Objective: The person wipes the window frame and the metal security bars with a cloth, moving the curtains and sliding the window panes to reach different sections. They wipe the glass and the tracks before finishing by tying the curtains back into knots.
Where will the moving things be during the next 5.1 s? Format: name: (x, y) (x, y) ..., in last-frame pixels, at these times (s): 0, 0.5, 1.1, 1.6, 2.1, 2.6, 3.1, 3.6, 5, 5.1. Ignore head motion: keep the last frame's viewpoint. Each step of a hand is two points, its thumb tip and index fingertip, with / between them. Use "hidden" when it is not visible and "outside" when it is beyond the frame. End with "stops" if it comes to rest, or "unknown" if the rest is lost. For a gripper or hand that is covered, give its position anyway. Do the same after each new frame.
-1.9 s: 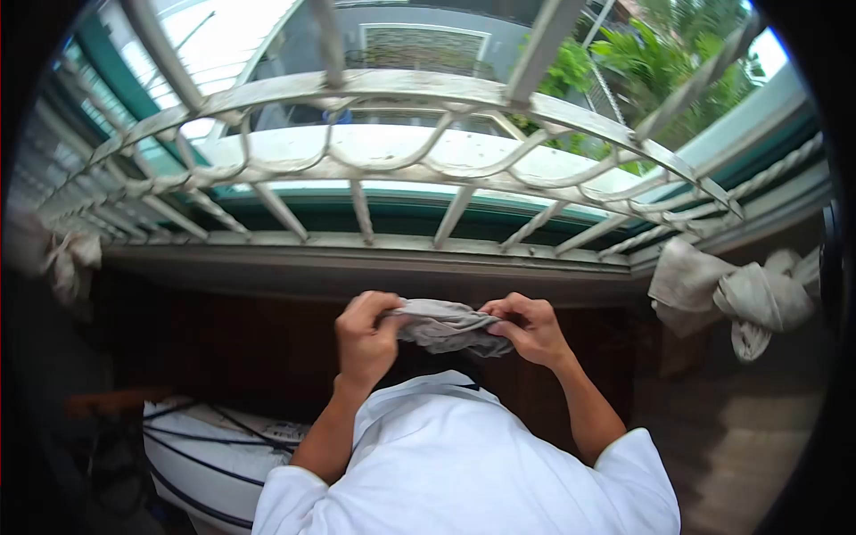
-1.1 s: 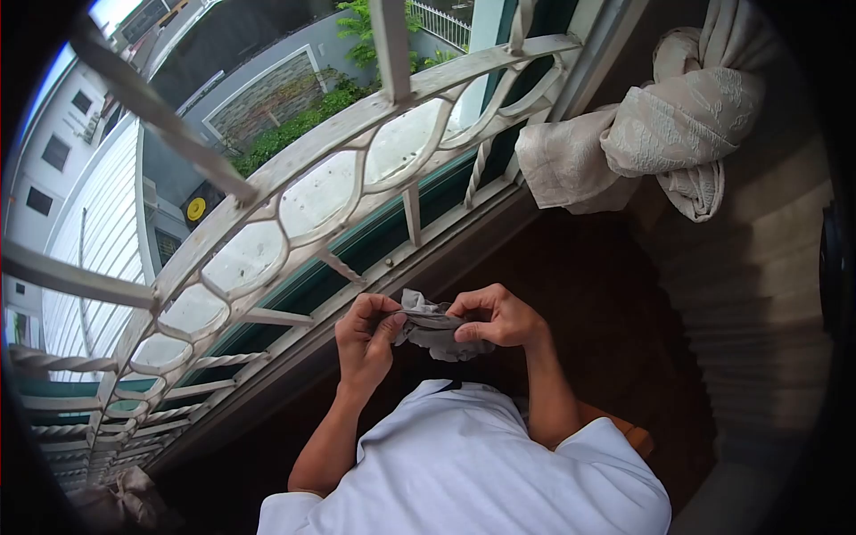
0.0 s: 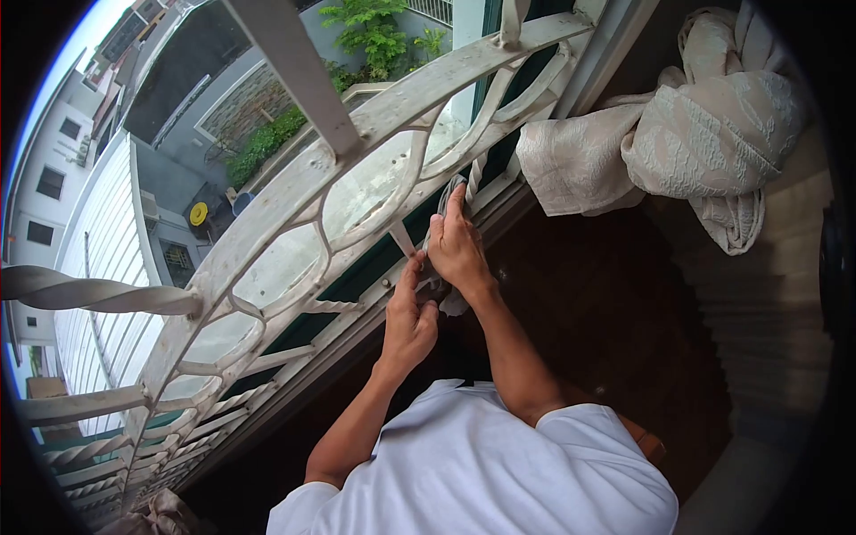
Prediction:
grey cleaning cloth: (441, 247) (435, 262) (438, 284) (369, 318) (375, 295) (374, 295) (381, 330) (317, 363) (332, 418) (333, 401)
left hand: (424, 305)/(423, 250) (387, 363)/(414, 342) (358, 367)/(371, 359) (351, 383)/(364, 373) (337, 393)/(353, 384) (318, 395)/(330, 389) (314, 400)/(326, 395) (307, 413)/(322, 407) (318, 415)/(307, 400) (322, 413)/(309, 399)
right hand: (433, 211)/(462, 184) (435, 196)/(468, 161) (433, 236)/(439, 196) (375, 307)/(393, 260) (382, 231)/(406, 195) (386, 255)/(409, 217) (382, 297)/(384, 261) (315, 320)/(342, 285) (347, 402)/(325, 382) (348, 370)/(323, 350)

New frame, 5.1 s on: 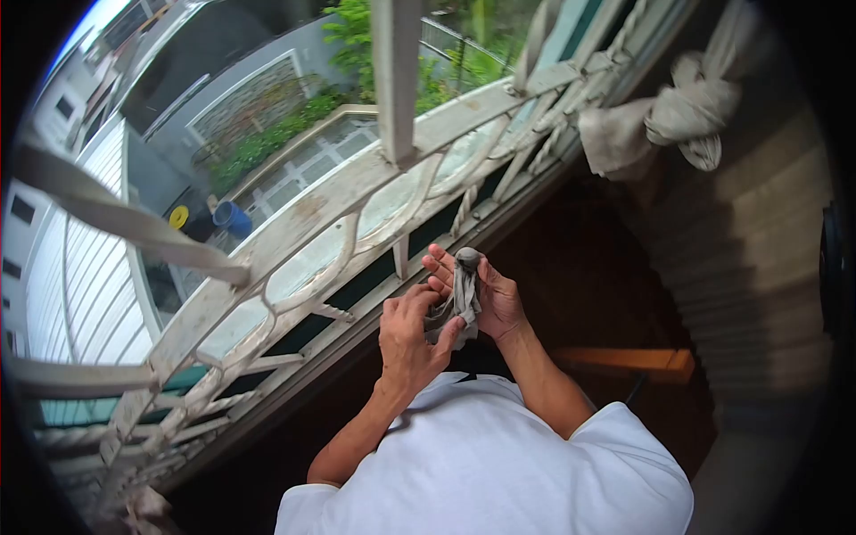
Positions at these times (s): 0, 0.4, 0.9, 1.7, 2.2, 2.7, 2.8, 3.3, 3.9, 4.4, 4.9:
grey cleaning cloth: (463, 294) (455, 290) (472, 285) (411, 230) (418, 227) (369, 274) (374, 267) (374, 266) (347, 286) (311, 317) (317, 305)
left hand: (443, 315)/(434, 297) (405, 319)/(407, 314) (478, 300)/(449, 283) (420, 231)/(398, 232) (424, 225)/(404, 221) (371, 278)/(353, 280) (376, 264)/(360, 261) (373, 262)/(357, 260) (339, 286)/(328, 291) (322, 315)/(310, 306) (332, 314)/(321, 298)
right hand: (487, 253)/(458, 241) (493, 233)/(471, 239) (470, 254)/(461, 273) (501, 222)/(492, 219) (502, 227)/(493, 223) (471, 258)/(454, 249) (448, 269)/(414, 237) (412, 264)/(387, 249) (421, 281)/(413, 272) (376, 312)/(343, 295) (371, 311)/(334, 288)

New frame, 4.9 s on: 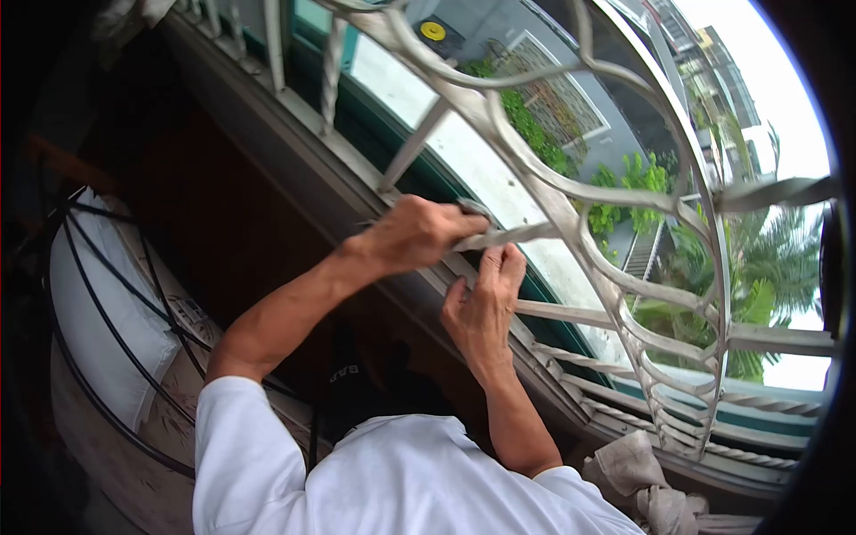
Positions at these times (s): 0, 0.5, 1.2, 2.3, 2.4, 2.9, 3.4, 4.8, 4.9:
grey cleaning cloth: (471, 213) (452, 201) (398, 136) (445, 211) (388, 234) (378, 132) (378, 129) (307, 70) (310, 65)
left hand: (460, 232)/(481, 218) (451, 218)/(453, 188) (390, 132)/(391, 117) (426, 223)/(422, 193) (372, 201)/(367, 173) (366, 130)/(375, 110) (377, 134)/(379, 113) (309, 76)/(306, 59) (317, 69)/(309, 49)
right hand: (469, 280)/(498, 235) (465, 280)/(499, 228) (466, 272)/(500, 224) (467, 283)/(494, 228) (468, 278)/(497, 224) (465, 273)/(495, 223) (460, 276)/(493, 225) (331, 149)/(355, 98) (332, 150)/(357, 95)

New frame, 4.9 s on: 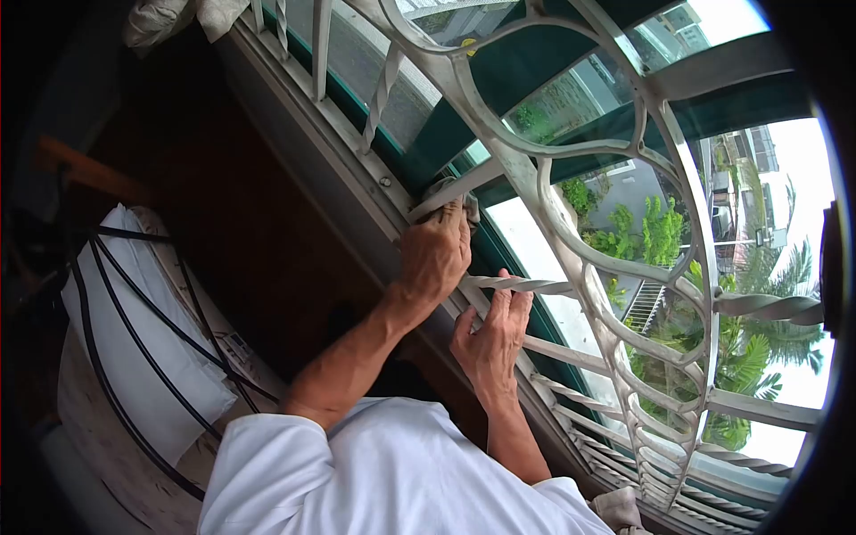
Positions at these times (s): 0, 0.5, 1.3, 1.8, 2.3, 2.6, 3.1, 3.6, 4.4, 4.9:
grey cleaning cloth: (459, 206) (472, 220) (476, 233) (506, 315) (489, 345) (418, 382) (326, 357) (256, 268) (198, 114) (143, 78)
left hand: (467, 214)/(459, 183) (474, 239)/(458, 194) (459, 244)/(459, 204) (502, 326)/(501, 292) (481, 338)/(496, 311) (397, 366)/(401, 342) (265, 312)/(269, 300) (240, 277)/(245, 233) (182, 109)/(189, 109) (134, 75)/(135, 77)
right hand: (476, 309)/(510, 267) (479, 319)/(507, 277) (473, 318)/(497, 275) (508, 383)/(516, 367) (498, 389)/(505, 371) (422, 415)/(421, 356) (354, 348)/(346, 343) (257, 243)/(258, 236) (197, 109)/(212, 102) (282, 171)/(300, 163)

